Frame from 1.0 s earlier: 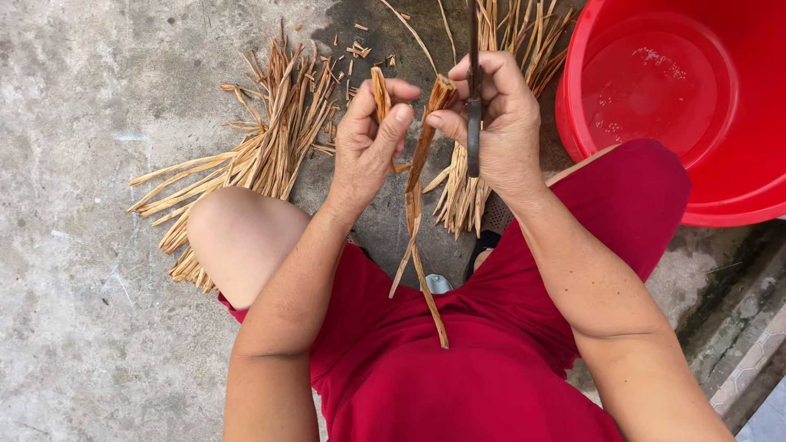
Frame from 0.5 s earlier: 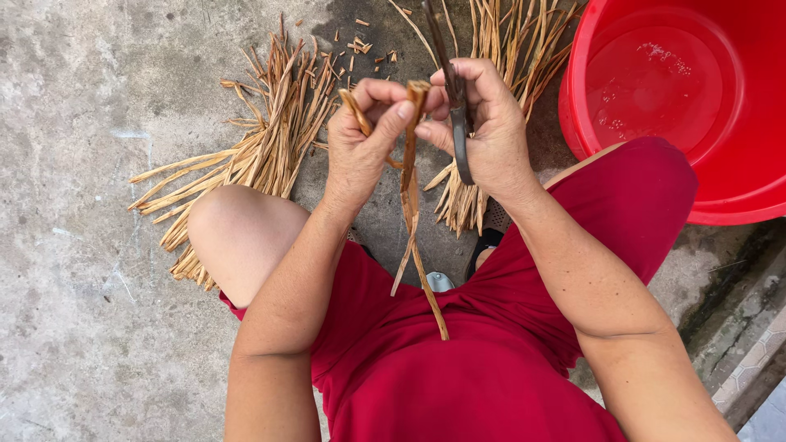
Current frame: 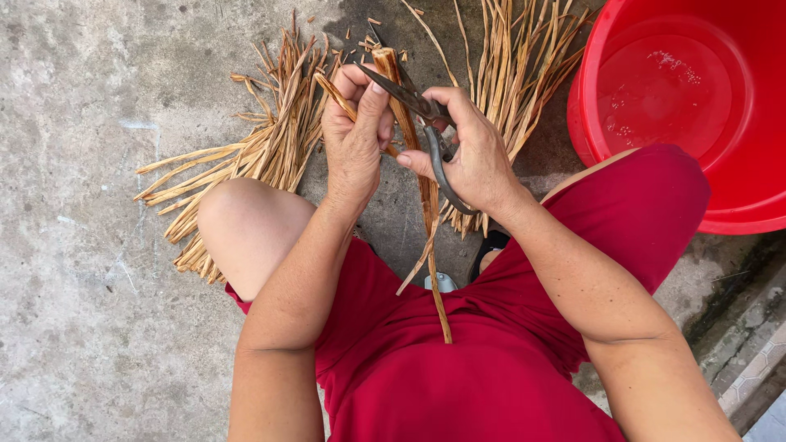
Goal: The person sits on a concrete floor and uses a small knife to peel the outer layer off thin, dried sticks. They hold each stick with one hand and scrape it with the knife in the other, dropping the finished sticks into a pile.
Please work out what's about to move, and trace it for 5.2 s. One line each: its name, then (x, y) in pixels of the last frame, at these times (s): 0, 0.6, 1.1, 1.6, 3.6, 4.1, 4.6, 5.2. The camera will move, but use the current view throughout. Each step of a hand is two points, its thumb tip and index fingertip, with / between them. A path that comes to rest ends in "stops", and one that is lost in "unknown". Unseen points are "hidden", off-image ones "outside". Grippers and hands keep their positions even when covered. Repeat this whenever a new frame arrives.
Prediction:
dark metal scissors: (427, 113) (421, 113) (435, 108) (446, 92) (510, 125) (491, 175) (488, 145) (478, 152)
thick brown dried stalk: (421, 172) (423, 172) (426, 175) (430, 117) hidden hidden hidden hidden
thin tan dried stalk: (349, 110) (347, 107) (359, 112) (389, 94) hidden hidden hidden hidden
left hand: (378, 83)/(381, 85) (376, 80)/(382, 82) (385, 88)/(389, 87) (473, 165)/(455, 135) outside (264, 72)/(260, 71) (297, 156)/(281, 153) (303, 163)/(289, 157)
right hand: (398, 164)/(426, 100) (394, 158)/(420, 112) (403, 138)/(421, 112) (445, 99)/(430, 114) (522, 121)/(531, 109) (484, 181)/(496, 176) (466, 160)/(481, 139) (456, 175)/(467, 152)

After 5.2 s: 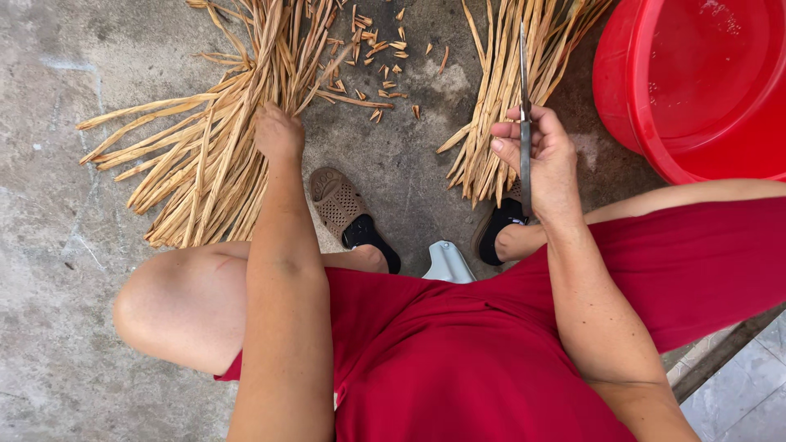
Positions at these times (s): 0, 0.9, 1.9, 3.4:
dark metal scissors: (524, 117) (584, 45) (621, 54) (516, 63)
small bunch of dried stalks: (268, 104) (385, 43) (385, 47) (350, 66)
left hand: (294, 115)/(276, 108) (384, 82)/(397, 66) (378, 73)/(383, 66) (348, 66)/(367, 70)
right hand: (495, 144)/(510, 116) (535, 106)/(556, 43) (560, 106)/(583, 62) (488, 93)/(480, 79)

